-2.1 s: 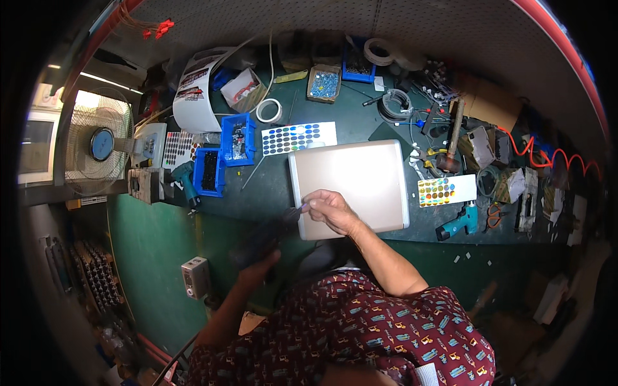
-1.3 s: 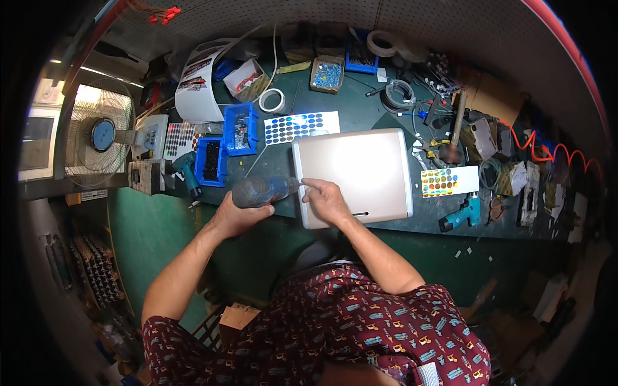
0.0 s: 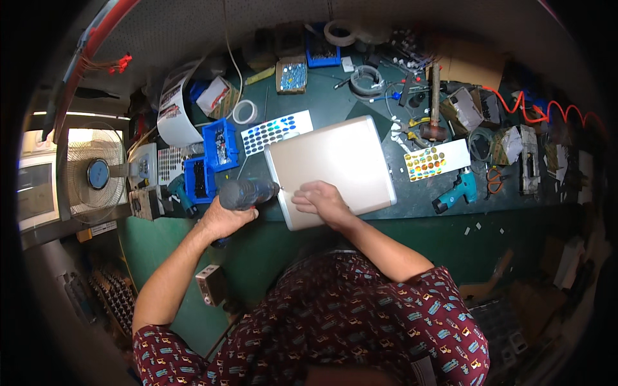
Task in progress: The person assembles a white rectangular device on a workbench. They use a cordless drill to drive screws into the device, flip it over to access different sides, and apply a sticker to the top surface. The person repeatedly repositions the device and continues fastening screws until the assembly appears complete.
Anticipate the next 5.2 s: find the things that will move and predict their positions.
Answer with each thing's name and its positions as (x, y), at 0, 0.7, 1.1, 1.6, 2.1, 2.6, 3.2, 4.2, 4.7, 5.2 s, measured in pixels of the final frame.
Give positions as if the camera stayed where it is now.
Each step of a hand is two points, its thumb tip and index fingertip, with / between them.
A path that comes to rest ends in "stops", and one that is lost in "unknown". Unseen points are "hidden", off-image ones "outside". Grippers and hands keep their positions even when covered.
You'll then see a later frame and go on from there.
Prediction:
dark blue cordless drill: (244, 194) (286, 214) (296, 190) (307, 175) (307, 159) (317, 120) (332, 93) (305, 132) (312, 134) (328, 137)
left hand: (256, 214)/(254, 201) (299, 242)/(301, 224) (317, 220)/(319, 200) (329, 205)/(332, 187) (320, 186)/(324, 179) (325, 135)/(335, 142) (345, 104)/(350, 112) (315, 158)/(319, 152) (319, 158)/(324, 149) (329, 157)/(329, 150)
right hand: (308, 192)/(302, 188) (365, 207)/(359, 200) (382, 189)/(375, 183) (395, 187)/(386, 182) (394, 187)/(386, 177) (414, 177)/(416, 171) (371, 185)/(387, 185) stops

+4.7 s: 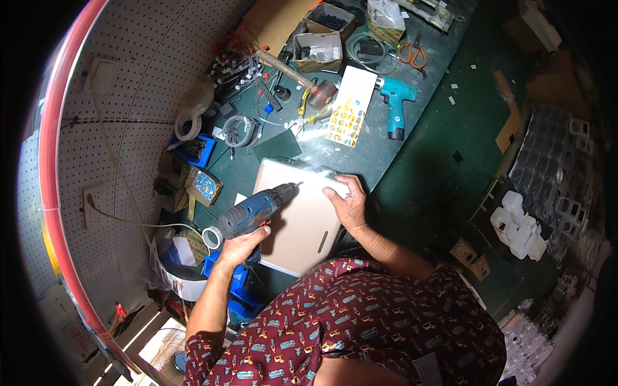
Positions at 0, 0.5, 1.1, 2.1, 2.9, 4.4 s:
dark blue cordless drill: (253, 212) (266, 203) (269, 199) (274, 240) (269, 275) (259, 301)
white and beige rectangular device: (298, 215) (300, 215) (301, 214) (280, 221) (280, 234) (274, 256)
left hand: (269, 231)/(267, 218) (268, 229)/(265, 222) (275, 224)/(273, 216) (294, 251)/(284, 237) (290, 275)/(269, 271) (204, 275)/(202, 285)
right hand: (326, 190)/(338, 179) (325, 191)/(337, 180) (324, 191)/(335, 181) (336, 176)/(342, 176) (320, 143)/(323, 152) (382, 129)/(387, 137)

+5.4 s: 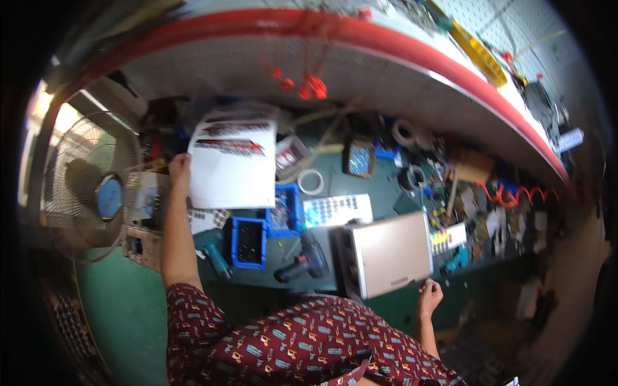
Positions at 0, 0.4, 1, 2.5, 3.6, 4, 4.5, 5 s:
white sheet of red and black stickers: (233, 160) (178, 197) (184, 182) (265, 273) (204, 105) (216, 126) stops
red and black lettered sticker: (230, 148) (194, 178) (202, 208) hidden (408, 195) (383, 246) (401, 288) (409, 278)
left hand: (183, 154)/(184, 155) (164, 148)/(161, 149) (134, 203)/(97, 191) (263, 253)/(259, 239) (191, 132)/(185, 126) (324, 232)/(336, 244) (384, 286)/(384, 285) (361, 285)/(359, 286)
right hand: (428, 277)/(423, 280) (311, 202)/(310, 160) (269, 173)/(267, 169) (254, 229)/(260, 230) (443, 206)/(434, 197) (391, 260)/(383, 257) (401, 267)/(397, 259) (411, 263)/(411, 261)

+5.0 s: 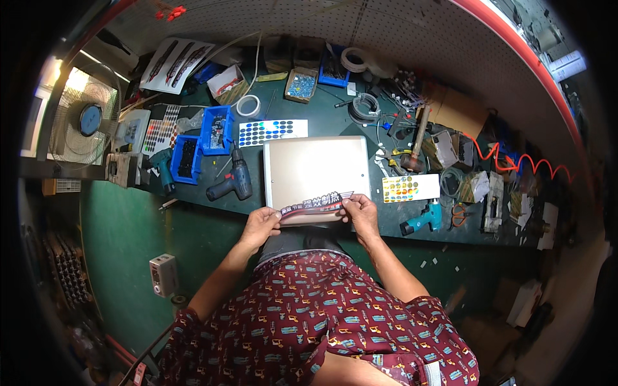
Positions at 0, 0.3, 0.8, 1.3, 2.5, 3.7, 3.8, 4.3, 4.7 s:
dark blue cordless drill: (237, 179) (237, 179) (237, 179) (237, 179) (237, 179) (238, 176) (239, 176) (231, 186) (235, 198)
red and black lettered sticker: (314, 205) (316, 195) (317, 188) (317, 189) (317, 189) (313, 187) (311, 187) (324, 181) (333, 187)
left hand: (279, 214)/(281, 216) (281, 204)/(278, 200) (281, 197)/(264, 181) (281, 197)/(264, 181) (282, 198)/(265, 180) (236, 192)/(228, 172) (231, 192)/(224, 171) (228, 198)/(223, 178) (240, 217)/(235, 207)
right hand: (344, 200)/(346, 200) (348, 190)/(349, 192) (349, 187)/(363, 180) (350, 188)/(365, 181) (352, 189)/(365, 182) (332, 195)/(339, 175) (322, 199)/(325, 178) (284, 206)/(281, 185) (280, 205)/(274, 188)

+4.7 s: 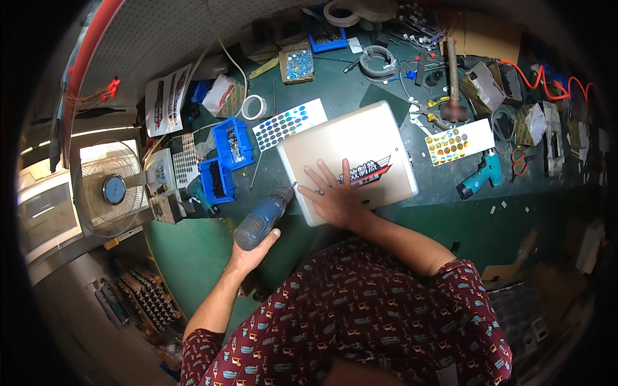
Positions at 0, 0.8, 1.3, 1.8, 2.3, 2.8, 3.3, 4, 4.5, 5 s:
dark blue cordless drill: (263, 219) (269, 211) (262, 202) (263, 200) (331, 173) (375, 155) (390, 163) (391, 148) (417, 147) (335, 179)
left hand: (277, 232)/(270, 222) (268, 227)/(262, 211) (262, 220)/(260, 209) (274, 216)/(273, 197) (327, 198)/(326, 176) (357, 178)/(358, 168) (349, 168)/(354, 151) (347, 165)/(351, 152) (372, 170)/(383, 153) (335, 191)/(327, 165)
right hand: (317, 204)/(304, 189) (315, 206)/(302, 188) (312, 206)/(302, 189) (312, 203)/(301, 184) (340, 174)/(341, 151) (337, 176)/(334, 151) (339, 174)/(335, 151) (336, 176)/(333, 152) (341, 180)/(335, 155) (358, 175)/(355, 164)

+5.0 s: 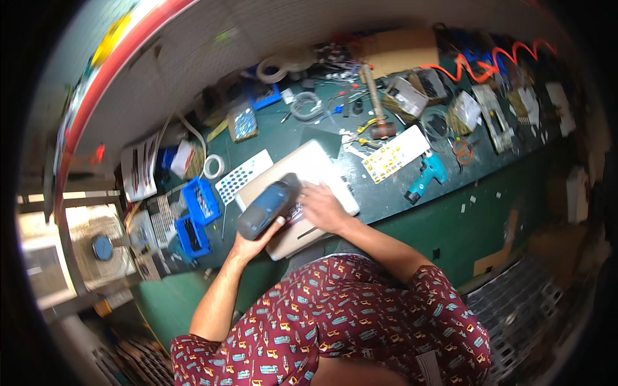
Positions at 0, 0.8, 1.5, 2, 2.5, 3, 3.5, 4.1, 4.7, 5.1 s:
dark blue cordless drill: (267, 207) (228, 232) (226, 245) stops
white and beige rectangular device: (298, 199) (320, 199) (279, 212) (356, 185) (293, 208) (280, 214) (308, 193) (296, 200) stops
red and black lettered sticker: (296, 212) (296, 212) (255, 236) (329, 208) hidden hidden hidden hidden hidden hidden
left hand: (284, 223)/(274, 204) (254, 236)/(243, 230) (233, 229)/(248, 228) (306, 197)/(318, 195) (254, 212)/(285, 201) (227, 225)/(246, 219) (258, 213)/(275, 207) (281, 249)/(281, 251) (275, 248)/(277, 250) (266, 247)/(253, 239)
right hand: (306, 208)/(301, 199) (360, 171)/(354, 181) (307, 219)/(313, 195) (381, 198)/(393, 167) (316, 233)/(321, 205) (325, 186)/(320, 196) (348, 171)/(346, 177) (316, 200)/(310, 179) (316, 236)/(293, 211) (312, 237)/(292, 214)

